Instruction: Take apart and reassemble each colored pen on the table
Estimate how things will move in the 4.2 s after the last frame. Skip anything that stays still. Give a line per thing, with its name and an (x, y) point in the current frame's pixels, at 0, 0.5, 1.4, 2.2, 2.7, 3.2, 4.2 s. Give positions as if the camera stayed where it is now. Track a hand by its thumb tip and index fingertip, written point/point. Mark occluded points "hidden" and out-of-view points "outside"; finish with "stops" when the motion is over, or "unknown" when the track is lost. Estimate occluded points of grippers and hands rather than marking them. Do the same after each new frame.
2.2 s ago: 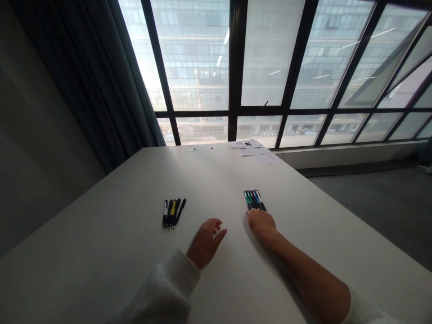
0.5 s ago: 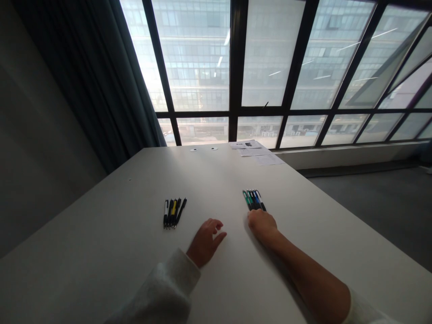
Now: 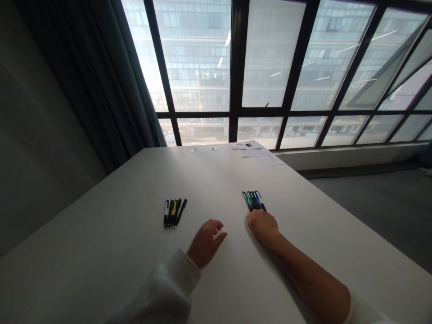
black click pen: (182, 211) (182, 211) (182, 210) (227, 217) (205, 213) (204, 215) (209, 225)
left hand: (225, 232)/(223, 230) (224, 232)/(224, 229) (181, 216)/(180, 216) (214, 218)/(212, 212) (160, 213)/(164, 203) (163, 219)/(169, 214) (161, 221)/(163, 255)
right hand: (250, 213)/(253, 220) (252, 216)/(252, 221) (248, 216)/(252, 223) (258, 203)/(255, 199) (266, 207)/(262, 198) (267, 202)/(261, 203) (267, 204)/(267, 227)

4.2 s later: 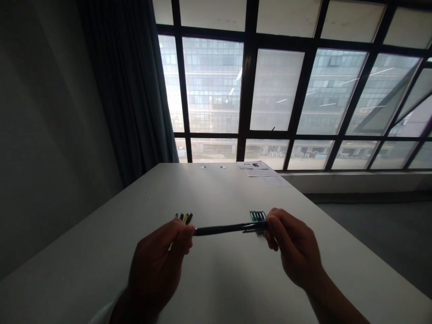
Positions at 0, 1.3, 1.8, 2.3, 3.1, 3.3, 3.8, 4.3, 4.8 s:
black click pen: (227, 229) (226, 232) (209, 236) (231, 244) (233, 242) stops
silver pen tip cone: hidden hidden (193, 207) hidden hidden hidden (243, 235) hidden hidden
left hand: (190, 225)/(187, 254) (189, 225)/(185, 264) (202, 219)/(204, 218) (233, 252)/(237, 247) (232, 252)/(237, 246) (233, 250)/(238, 241) (231, 248)/(238, 240) (230, 243)/(235, 237) (229, 243)/(235, 238)
right hand: (269, 220)/(269, 240) (268, 219)/(272, 250) (220, 274)/(229, 276) (234, 239)/(243, 253) (237, 248)/(235, 242) (237, 239)/(241, 250) (238, 243)/(236, 233) (241, 243)/(237, 235) (240, 238)/(238, 239)

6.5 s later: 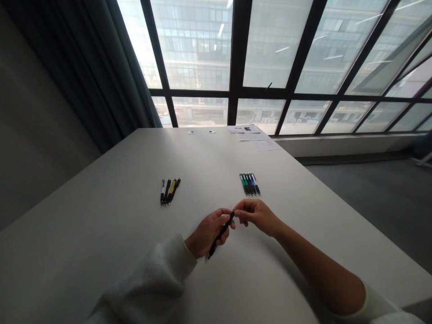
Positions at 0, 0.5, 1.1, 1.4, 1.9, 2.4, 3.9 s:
black click pen: (221, 234) (219, 240) (217, 245) (217, 245) (217, 245) (217, 245) (214, 237)
thin ink refill: hidden (236, 212) (234, 213) (234, 213) (235, 213) (234, 213) (243, 225)
left hand: (231, 215)/(232, 215) (233, 217)/(235, 222) (232, 222)/(232, 228) (232, 222)/(231, 228) (232, 222)/(232, 229) (232, 220)/(232, 227) (226, 218)/(225, 210)
right hand: (235, 214)/(235, 215) (239, 205)/(241, 208) (255, 210)/(257, 212) (253, 208)/(257, 212) (256, 215)/(258, 218) (239, 216)/(246, 223) (254, 205)/(260, 214)

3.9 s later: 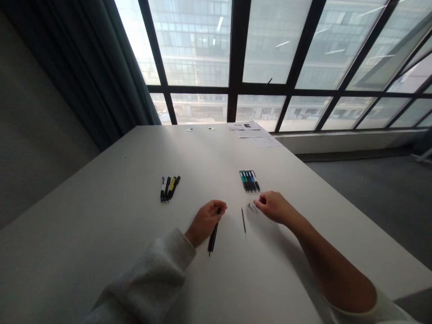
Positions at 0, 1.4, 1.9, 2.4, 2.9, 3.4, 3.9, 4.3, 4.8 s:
black click pen: (214, 233) (223, 219) (224, 222) (224, 222) (224, 222) (224, 222) (224, 222) (225, 221) (222, 215)
left hand: (226, 214)/(225, 207) (224, 229)/(226, 210) (217, 216)/(210, 223) (207, 221)/(204, 231) (208, 221)/(204, 231) (208, 221)/(204, 231) (210, 219)/(204, 229) (229, 218)/(220, 221) (223, 210)/(222, 218)
right hand: (254, 201)/(260, 210) (258, 208)/(262, 214) (258, 208)/(262, 214) (258, 207)/(262, 214) (258, 207)/(261, 213) (258, 207)/(261, 213) (257, 205)/(260, 213) (241, 226)/(248, 229) (248, 230)/(251, 230)

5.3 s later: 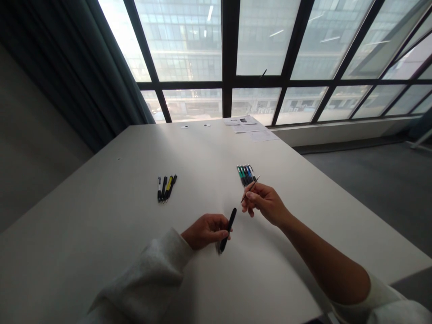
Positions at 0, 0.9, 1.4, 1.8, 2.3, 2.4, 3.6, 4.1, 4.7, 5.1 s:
black click pen: (228, 229) (230, 225) (228, 218) (227, 214) (228, 216) stops
thin ink refill: (249, 191) (240, 206) hidden hidden hidden hidden hidden hidden hidden hidden
small pen spring: (253, 205) (253, 205) (253, 205) (250, 202) (246, 196) (247, 196) hidden hidden hidden hidden
left hand: (230, 235)/(230, 232) (230, 229)/(231, 229) (229, 222)/(232, 220) (227, 218)/(231, 216) (229, 221)/(231, 220) stops
right hand: (247, 193)/(246, 195) (240, 208)/(241, 208) (256, 204)/(255, 198) (259, 206)/(257, 207) (249, 200)/(250, 198) (251, 198)/(250, 196) (248, 207)/(239, 196) (249, 205)/(244, 206) (251, 202)/(246, 196) (245, 206)/(243, 204)

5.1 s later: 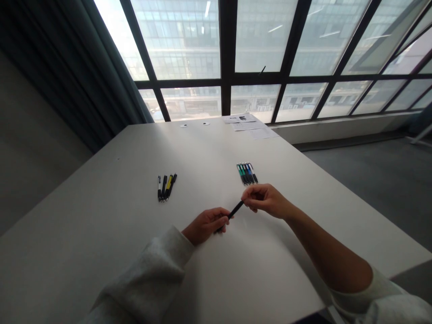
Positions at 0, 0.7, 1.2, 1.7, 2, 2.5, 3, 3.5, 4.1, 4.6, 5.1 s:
black click pen: (231, 215) (231, 215) (231, 215) (231, 215) (231, 216) (231, 217) (232, 217) (229, 214) (217, 208) (220, 223) (215, 205)
silver pen tip cone: (247, 193) (246, 198) (247, 198) (245, 200) (246, 202) (247, 205) (248, 207) hidden hidden hidden hidden
left hand: (230, 219)/(232, 219) (230, 219)/(232, 219) (231, 219)/(232, 220) (231, 219)/(232, 220) (231, 220)/(232, 221) (232, 219)/(232, 221) (232, 223)/(231, 221) (229, 219)/(225, 215) (219, 200)/(211, 179) (228, 219)/(222, 195) (218, 195)/(208, 180)
right hand: (244, 203)/(243, 201) (249, 200)/(246, 190) (249, 201)/(246, 192) (246, 204)/(243, 197) (243, 204)/(245, 203) (242, 201)/(249, 208) (241, 201)/(253, 215) (238, 202)/(256, 214) (220, 236)/(225, 252) (220, 251)/(211, 269) (220, 229)/(227, 233)

